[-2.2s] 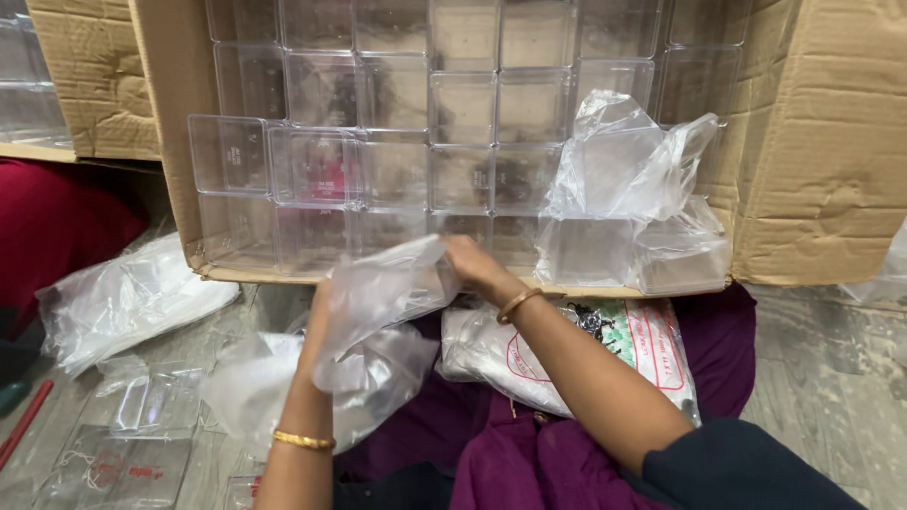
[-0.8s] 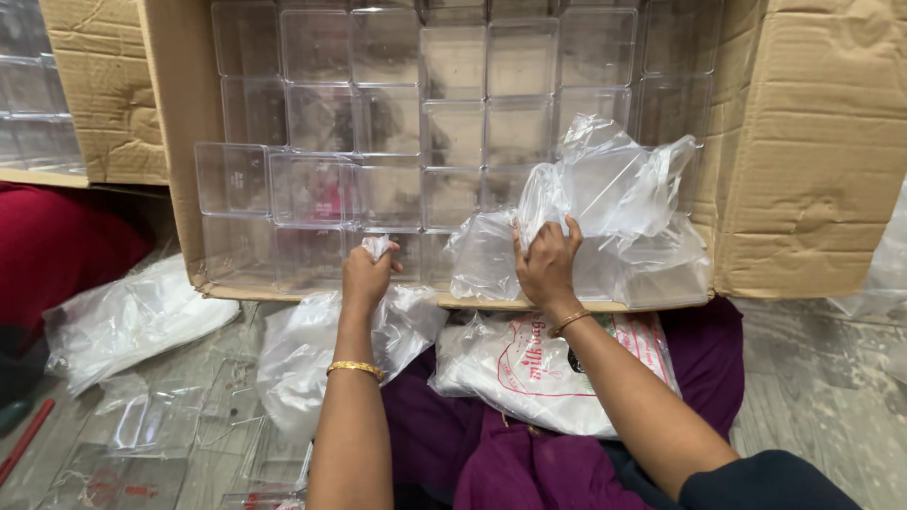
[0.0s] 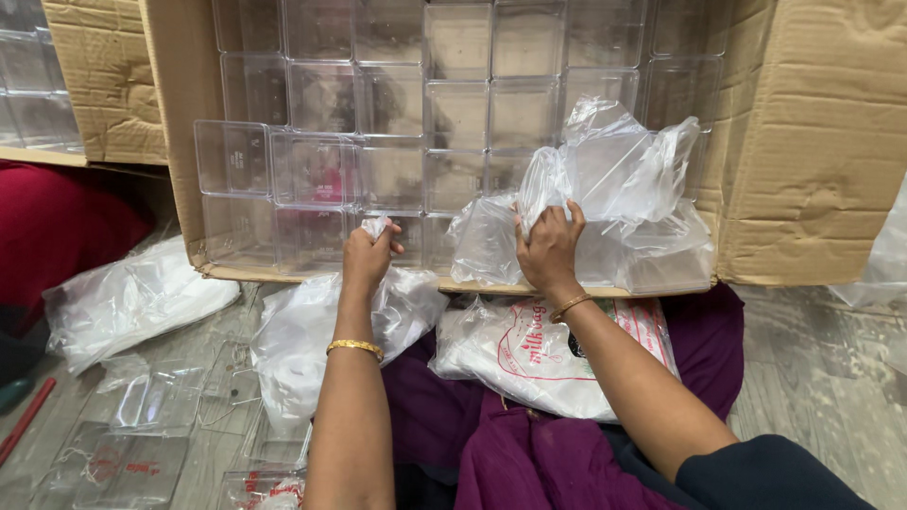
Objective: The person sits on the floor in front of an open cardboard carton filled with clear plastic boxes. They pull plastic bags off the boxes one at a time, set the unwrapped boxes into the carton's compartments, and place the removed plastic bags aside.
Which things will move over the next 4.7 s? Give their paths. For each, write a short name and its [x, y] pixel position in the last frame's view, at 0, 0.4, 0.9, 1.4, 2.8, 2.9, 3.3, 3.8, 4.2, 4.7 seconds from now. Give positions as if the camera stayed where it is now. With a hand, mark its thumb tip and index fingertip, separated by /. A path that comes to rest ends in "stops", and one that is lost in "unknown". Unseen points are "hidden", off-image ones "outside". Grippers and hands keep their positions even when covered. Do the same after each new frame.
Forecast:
bunch of clear plastic bags: [329, 337] [333, 335] [334, 333] [336, 332] [361, 293] [358, 292] [349, 306] [318, 315] [208, 282] [318, 304]
clear plastic box: [489, 244] [490, 242] [488, 241] [490, 240] [469, 251] stops
clear plastic bag: [516, 220] [515, 219] [515, 216] [517, 211] [506, 190] stops
clear plastic bag: hidden hidden hidden hidden hidden hidden [360, 253] [332, 220] [315, 183] [316, 207]
left hand: [394, 212]/[402, 225] [394, 210]/[403, 224] [395, 211]/[404, 224] [399, 204]/[407, 221] [342, 197]/[341, 190] [340, 199]/[337, 195] [336, 200]/[339, 203] [291, 165]/[297, 171] [285, 153]/[292, 114] [279, 160]/[289, 148]
right hand: [514, 218]/[521, 211] [514, 217]/[527, 228] [514, 214]/[529, 224] [515, 209]/[535, 219] [370, 213]/[370, 209] [375, 204]/[371, 203] [366, 206]/[356, 205] [395, 150]/[387, 161] [376, 127]/[357, 115] [368, 133]/[365, 127]

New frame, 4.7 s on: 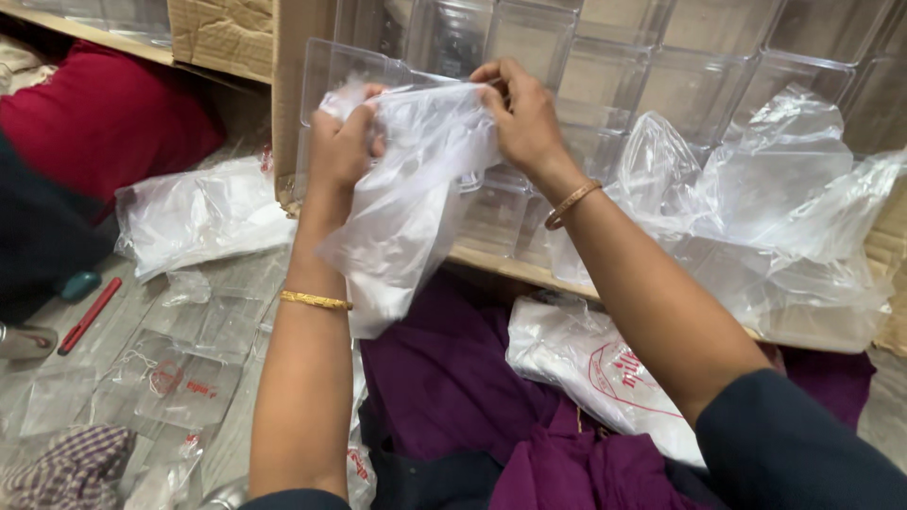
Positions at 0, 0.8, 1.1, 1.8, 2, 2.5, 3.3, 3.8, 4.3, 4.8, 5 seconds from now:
bunch of clear plastic bags: [390, 262] [322, 256] [338, 269] [428, 252] [411, 267] [384, 251] [258, 220] [386, 289] [315, 241] [430, 230] [438, 219]
clear plastic box: [439, 120] [432, 212] [465, 244] [576, 179] stops
clear plastic box: [344, 78] [344, 78] [344, 78] [344, 78] [344, 78] [344, 78] [372, 85] [399, 142] [415, 215] [670, 90] [699, 131]
clear plastic bag: [418, 163] [432, 227] [473, 251] [610, 169] stops
clear plastic bag: hidden hidden hidden hidden [460, 216] [398, 197] [359, 114] [405, 174] [417, 234] [686, 72] [729, 109]
left hand: [379, 98]/[390, 86] [421, 147]/[423, 154] [433, 132]/[437, 136] [415, 138]/[429, 138] [422, 152]/[421, 151] [320, 93]/[348, 108] [317, 44]/[318, 60] [358, 133]/[369, 135] [412, 62]/[413, 91] [433, 125]/[444, 115] [432, 118]/[447, 112]
right hand: [480, 84]/[477, 76] [477, 116]/[437, 159] [475, 147]/[451, 149] [461, 171]/[458, 149] [457, 159]/[453, 156] [450, 104]/[461, 130] [439, 59]/[423, 59] [436, 113]/[422, 126] [426, 105]/[403, 124] outside [554, 69]/outside

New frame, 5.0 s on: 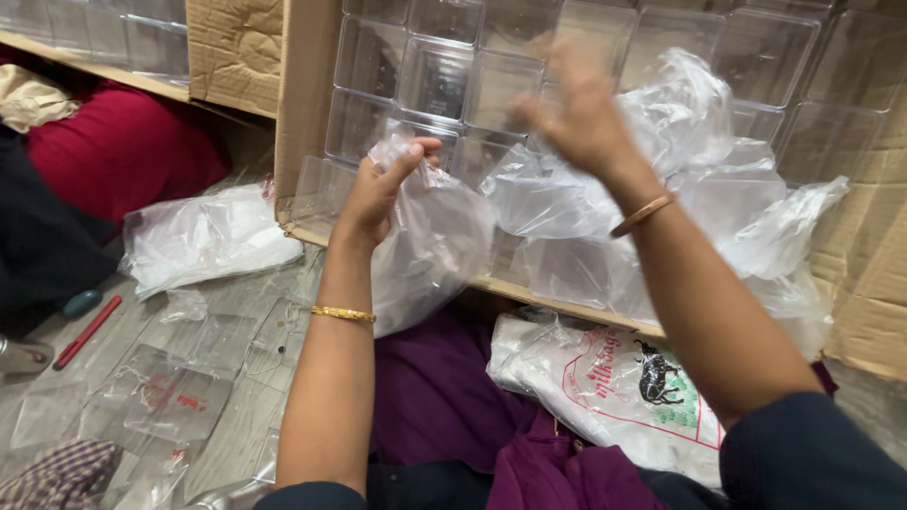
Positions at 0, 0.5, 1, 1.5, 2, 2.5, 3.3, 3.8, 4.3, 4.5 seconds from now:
bunch of clear plastic bags: [425, 241] [412, 263] [406, 297] [367, 302] [370, 309] [356, 352] [422, 270] [424, 266] [388, 278] [401, 290]
clear plastic box: hidden hidden hidden [407, 201] [397, 220] [406, 244] [528, 122] [556, 141] stops
clear plastic bag: hidden [436, 220] [425, 255] [400, 220] [387, 240] [415, 279] [528, 135] [581, 108] stops
left hand: [421, 149]/[435, 144] [416, 160]/[422, 158] [391, 186]/[400, 195] [370, 197]/[370, 174] [346, 191]/[354, 196] [349, 202]/[359, 217] [423, 174]/[432, 165] [446, 179]/[455, 181] [406, 176]/[417, 182] [401, 182]/[412, 197]
right hand: [530, 108]/[556, 51] [452, 191]/[443, 190] [459, 215]/[455, 228] [442, 184]/[439, 176] [442, 185]/[438, 186] [426, 177]/[417, 190] [644, 100]/[600, 105] [529, 180]/[598, 117] [451, 200]/[448, 199] [450, 185]/[444, 193]

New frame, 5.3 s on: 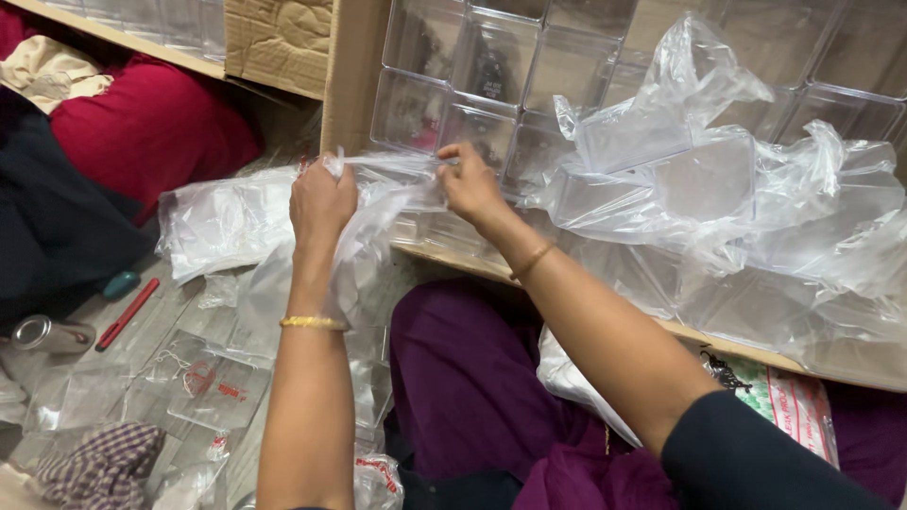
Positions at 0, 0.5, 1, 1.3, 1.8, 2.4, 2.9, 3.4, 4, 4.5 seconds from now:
bunch of clear plastic bags: [305, 283] [393, 337] [380, 239] [537, 238] [575, 199] [582, 198] [651, 198] [669, 177] [716, 154] [686, 188]
clear plastic box: [390, 191] [417, 236] [581, 258] [733, 287] [737, 308] stops
clear plastic box: hidden hidden hidden hidden [839, 52] [839, 52] [839, 52] [839, 52] outside [872, 79]
clear plastic bag: [376, 205] [390, 219] [571, 259] [739, 254] [781, 264] stops
clear plastic bag: hidden hidden hidden hidden hidden [768, 161] [775, 145] [836, 74] [902, 56] [833, 114]
left hand: [346, 158]/[339, 163] [364, 222]/[374, 228] [530, 149]/[527, 166] [661, 126]/[658, 116] [803, 74]/[801, 80] [785, 89]/[743, 112] [775, 76]/[769, 103] [773, 36]/[748, 31] [851, 1]/outside [793, 44]/[799, 49]
right hand: [438, 165]/[438, 155] [452, 211]/[442, 219] [631, 156]/[565, 156] [735, 207]/[697, 216] [774, 148]/[773, 122] [807, 145]/[801, 136] [840, 127]/[821, 123] outside outside outside

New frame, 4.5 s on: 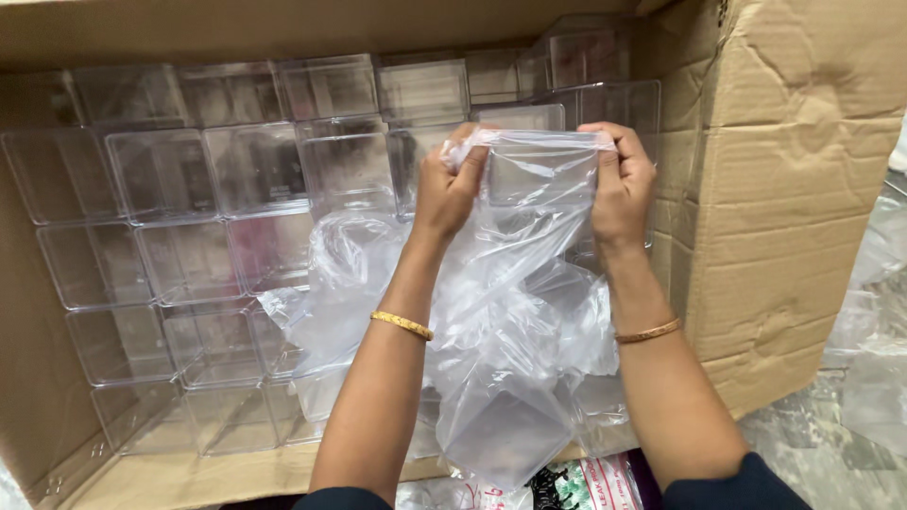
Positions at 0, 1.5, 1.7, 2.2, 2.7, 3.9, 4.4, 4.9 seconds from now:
bunch of clear plastic bags: [461, 283] [401, 261] [447, 277] [434, 271] [444, 321] [472, 240] [432, 262] [415, 302]
clear plastic box: [539, 173] [482, 416] [484, 373] [484, 373] [484, 373] [484, 373] hidden hidden
clear plastic box: hidden [518, 145] [518, 145] [518, 145] hidden [513, 145] [504, 149] [472, 167]
clear plastic bag: [527, 205] [483, 367] [499, 343] [499, 343] [499, 343] [499, 343] hidden hidden
clear plastic bag: hidden hidden hidden [468, 203] [497, 238] [511, 189] [504, 198] [467, 220]
left hand: [485, 140]/[496, 138] [458, 201]/[478, 148] [486, 179]/[500, 141] [466, 95]/[486, 105] [488, 128]/[490, 145] [457, 144]/[474, 102] [446, 109]/[455, 122] [419, 126]/[418, 136]
right hand: [605, 138]/[592, 130] [524, 244]/[504, 249] [516, 166]/[501, 142] [479, 187]/[482, 149] [542, 135]/[531, 137] [567, 125]/[552, 97] [557, 115]/[542, 116] [516, 127]/[488, 138]

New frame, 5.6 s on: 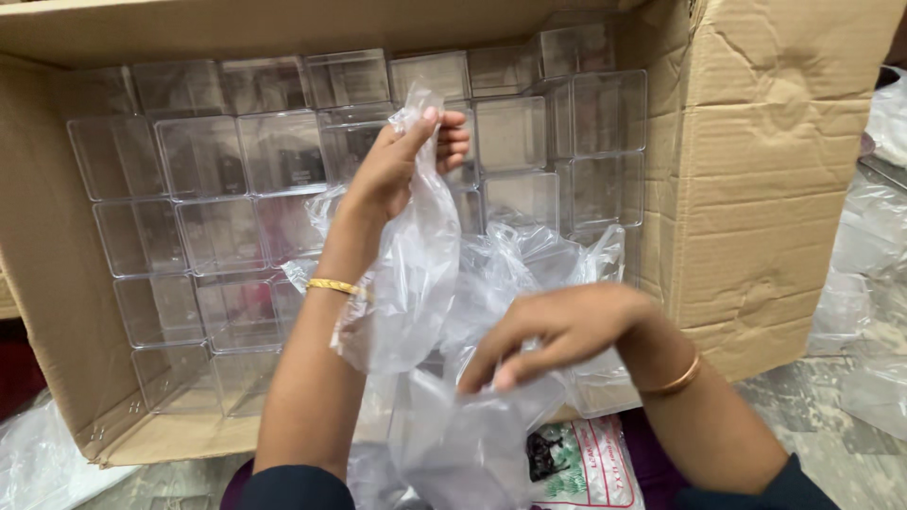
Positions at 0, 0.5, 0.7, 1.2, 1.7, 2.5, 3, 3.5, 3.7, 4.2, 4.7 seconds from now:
bunch of clear plastic bags: [404, 269] [431, 268] [431, 253] [431, 264] [438, 270] [422, 232] [421, 252] [424, 277] [426, 276] [445, 239] [477, 230]
clear plastic box: [510, 135] [510, 135] [510, 135] [510, 135] [510, 135] [464, 141] [469, 146] [473, 178] [482, 185] [459, 446] [459, 446]
clear plastic bag: hidden [478, 203] [497, 188] [481, 218] [487, 217] [452, 156] [461, 156] [437, 132] [467, 161] [459, 425] [459, 425]
left hand: [435, 111]/[459, 119] [458, 133]/[471, 121] [461, 145]/[469, 129] [455, 137]/[467, 141] [483, 184]/[486, 191] [407, 146]/[409, 123] [417, 129]/[419, 115] [430, 183]/[417, 150] [444, 172]/[431, 150] [484, 153]/[482, 141] [497, 152]/[489, 131]
right hand: [499, 366]/[465, 374] [498, 162]/[495, 158] [535, 144]/[526, 140] [516, 180]/[512, 173] [552, 153]/[537, 153] [507, 124]/[505, 117] [523, 116]/[518, 118] [514, 162]/[517, 166] [516, 157]/[502, 150] [459, 371]/[463, 395] [542, 175]/[538, 170]

